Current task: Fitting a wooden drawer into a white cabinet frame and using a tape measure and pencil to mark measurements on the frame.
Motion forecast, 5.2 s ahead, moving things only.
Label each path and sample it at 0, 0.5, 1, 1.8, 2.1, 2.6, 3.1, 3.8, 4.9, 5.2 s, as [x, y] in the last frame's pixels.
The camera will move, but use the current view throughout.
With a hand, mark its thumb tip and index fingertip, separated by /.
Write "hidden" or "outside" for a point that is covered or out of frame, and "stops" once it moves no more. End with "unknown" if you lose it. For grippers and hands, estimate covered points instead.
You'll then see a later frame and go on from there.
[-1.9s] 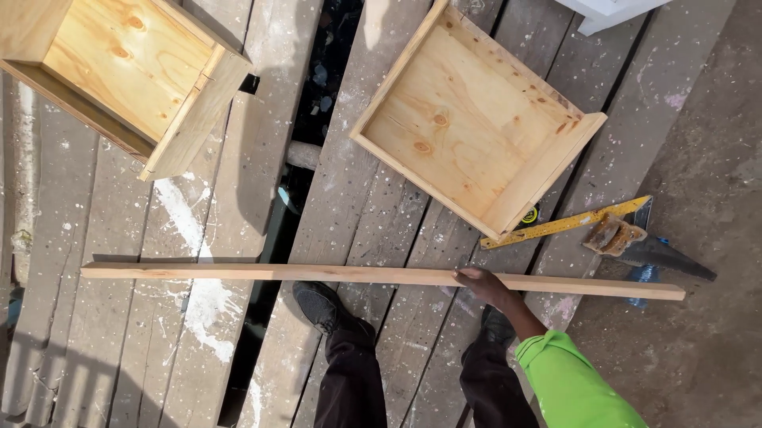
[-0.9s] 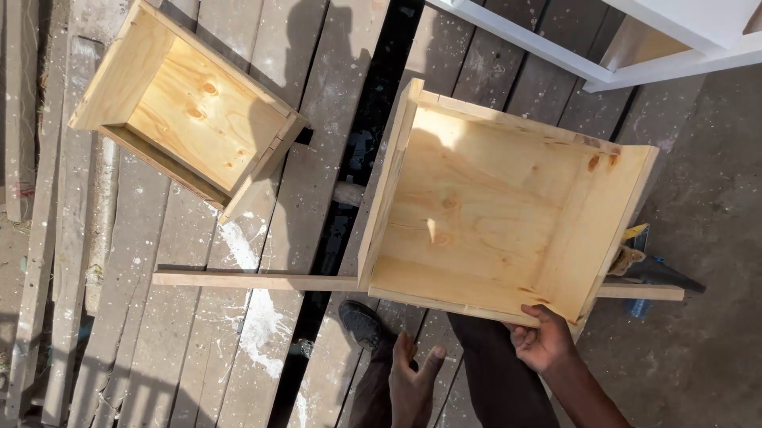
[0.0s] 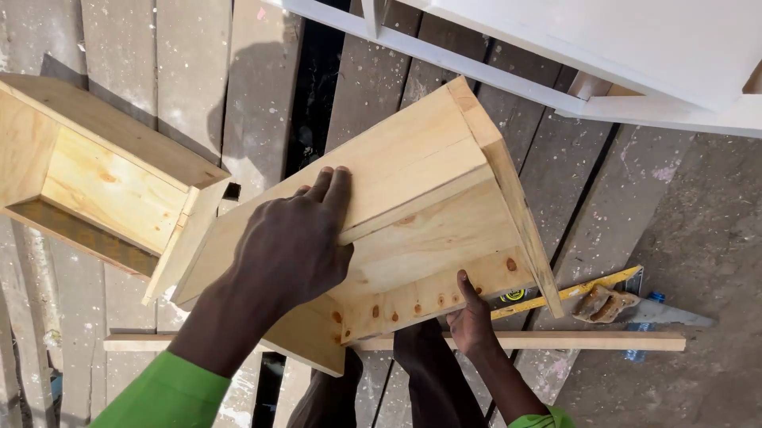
wooden drawer: [387, 232] [451, 185] [461, 168] [478, 140] [482, 121] [494, 66] [491, 51] [490, 34] [509, 42] [509, 45]
left hand: [337, 244]/[337, 169] [496, 121]/[509, 130] [494, 96]/[523, 90] [358, 103]/[352, 101] [367, 62]/[358, 68] [377, 66]/[366, 38] [358, 78]/[338, 87] [431, 119]/[440, 62] [442, 77]/[450, 34] [442, 78]/[450, 34]
right hand: [454, 278]/[465, 278] [444, 252]/[445, 246] [446, 228]/[457, 214] [472, 211]/[466, 212] [472, 196]/[466, 185] [503, 127]/[483, 133] [530, 129]/[503, 132] [536, 72]/[524, 76] [566, 71]/[538, 78] [569, 68]/[537, 78]

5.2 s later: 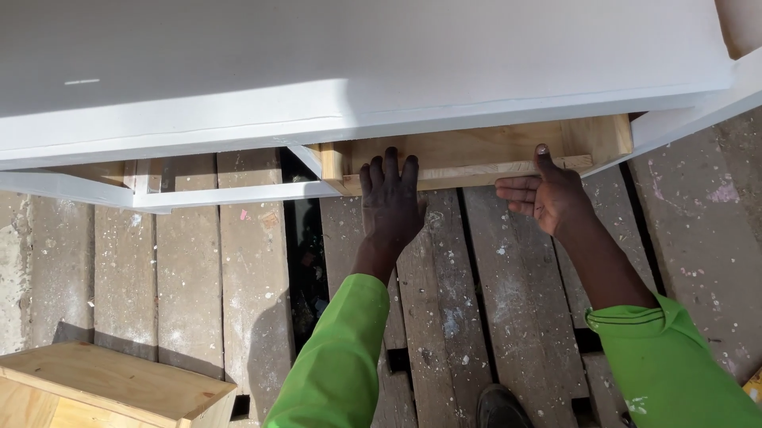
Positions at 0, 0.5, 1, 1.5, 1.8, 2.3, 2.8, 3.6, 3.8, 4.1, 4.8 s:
wooden drawer: [474, 155] [478, 154] [486, 149] [486, 150] [490, 159] [482, 179] [466, 162] [467, 158] [455, 168] [454, 155] [452, 156]
left hand: [423, 204]/[411, 165] [487, 373]/[468, 330] [473, 371]/[456, 338] [442, 386]/[431, 356] [422, 376]/[411, 349] [364, 266]/[318, 235] [345, 203]/[337, 209] [361, 194]/[355, 213] [377, 155]/[374, 174] [385, 170]/[380, 176] [374, 160]/[376, 177]
right hand: [542, 144]/[517, 168] [539, 147]/[539, 165] [528, 198]/[537, 162] [516, 182]/[520, 170] [522, 205]/[525, 193] [508, 227]/[492, 207] [506, 193]/[485, 176] [481, 182]/[499, 181] [524, 147]/[517, 175] [514, 161]/[506, 176] [516, 145]/[505, 186]

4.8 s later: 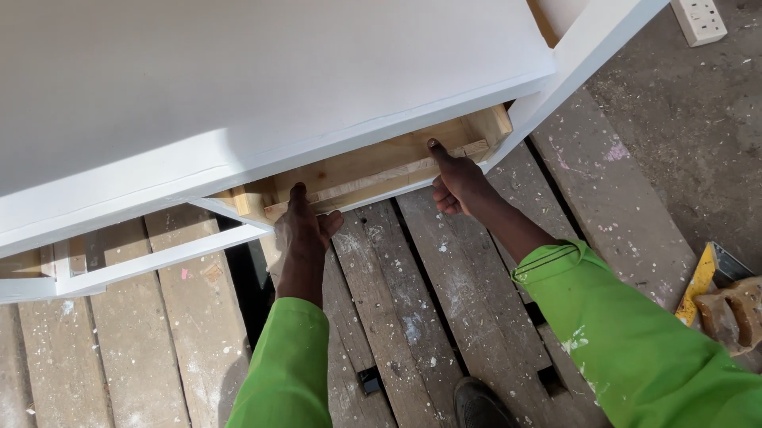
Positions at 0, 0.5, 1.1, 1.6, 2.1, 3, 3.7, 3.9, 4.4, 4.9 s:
left hand: [301, 185]/[310, 200] [303, 181]/[320, 211] [417, 399]/[395, 374] [379, 391]/[356, 370] [377, 373]/[358, 349] [367, 361]/[346, 352] [385, 355]/[367, 339] [387, 356]/[367, 340] [373, 362]/[354, 354] [381, 369]/[360, 356]
right hand: [428, 144]/[431, 183] [433, 134]/[428, 181] [411, 212]/[433, 203] [384, 179]/[393, 167] [380, 179]/[386, 167] [332, 204]/[344, 148] [380, 186]/[389, 143] [392, 183]/[384, 141] [371, 187]/[355, 143] [367, 195]/[360, 142]

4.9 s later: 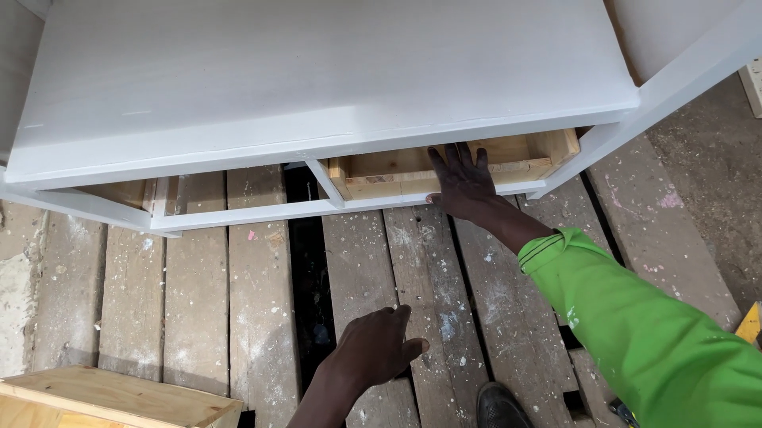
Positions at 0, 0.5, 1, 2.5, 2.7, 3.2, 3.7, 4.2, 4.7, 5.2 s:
wooden drawer: [448, 166] [451, 166] [463, 165] [472, 201] [476, 238] [472, 259] [473, 319] [471, 321] [467, 318] [462, 316]
left hand: [423, 343]/[404, 331] [430, 339]/[409, 321] [414, 347]/[394, 325] [391, 293]/[372, 273] [367, 267]/[334, 262] [345, 323]/[343, 319] [354, 381]/[351, 375] [372, 350]/[354, 351] [371, 346]/[347, 359] [359, 350]/[343, 364]
right hand: [427, 193]/[429, 146] [380, 194]/[371, 181] [429, 204]/[431, 191] [451, 277]/[452, 268] [471, 326]/[464, 324] [473, 362]/[455, 362] [475, 426]/[459, 414] [559, 333]/[583, 313] [574, 339]/[574, 328] [575, 341]/[573, 331]

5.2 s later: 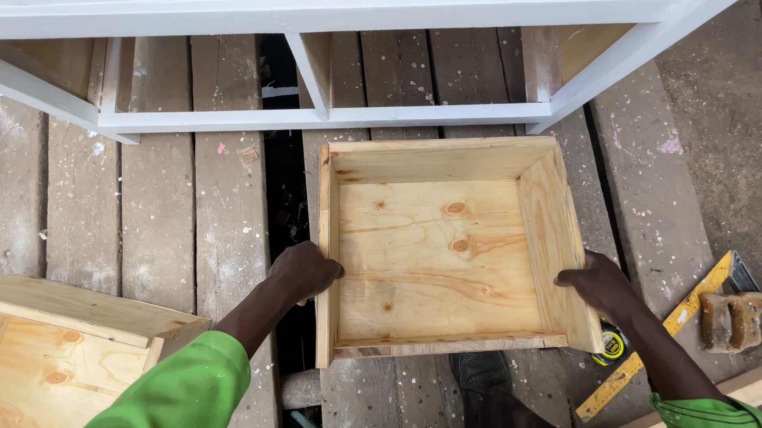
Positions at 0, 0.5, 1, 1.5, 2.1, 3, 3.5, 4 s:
left hand: [340, 274]/[322, 286] [335, 278]/[312, 280] [333, 279]/[309, 281] [332, 276]/[309, 288] [329, 272]/[310, 289] [341, 240]/[310, 260] [340, 245]/[308, 271] [336, 304]/[322, 299]
right hand: [559, 279]/[556, 270] [552, 281]/[553, 275] [541, 266]/[565, 286] [543, 273]/[558, 282] [546, 274]/[557, 281] [551, 270]/[587, 288] [551, 272]/[584, 292] [552, 280]/[574, 277]

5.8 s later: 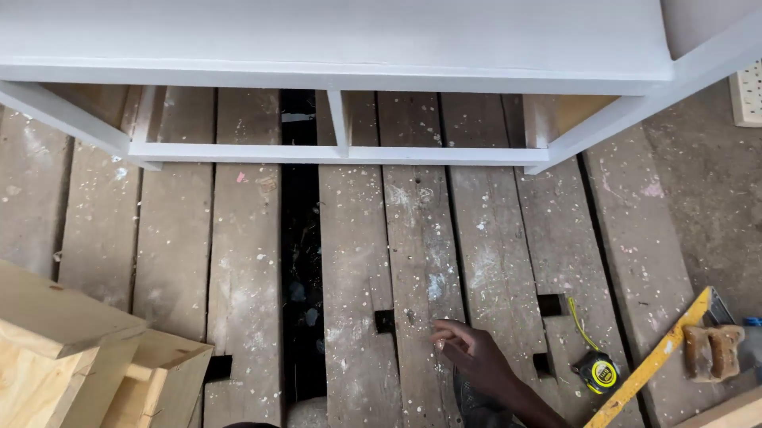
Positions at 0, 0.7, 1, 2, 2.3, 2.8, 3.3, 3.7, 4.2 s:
black and yellow tape measure: [598, 372] [598, 372] [600, 375] [508, 367] outside outside [575, 402] [565, 388] [573, 419]
right hand: [439, 342]/[431, 323] [611, 402]/[609, 389] [571, 395]/[578, 355] [484, 364]/[472, 335] outside outside [556, 371]/[542, 381] [552, 365]/[539, 372] [554, 393]/[540, 403]

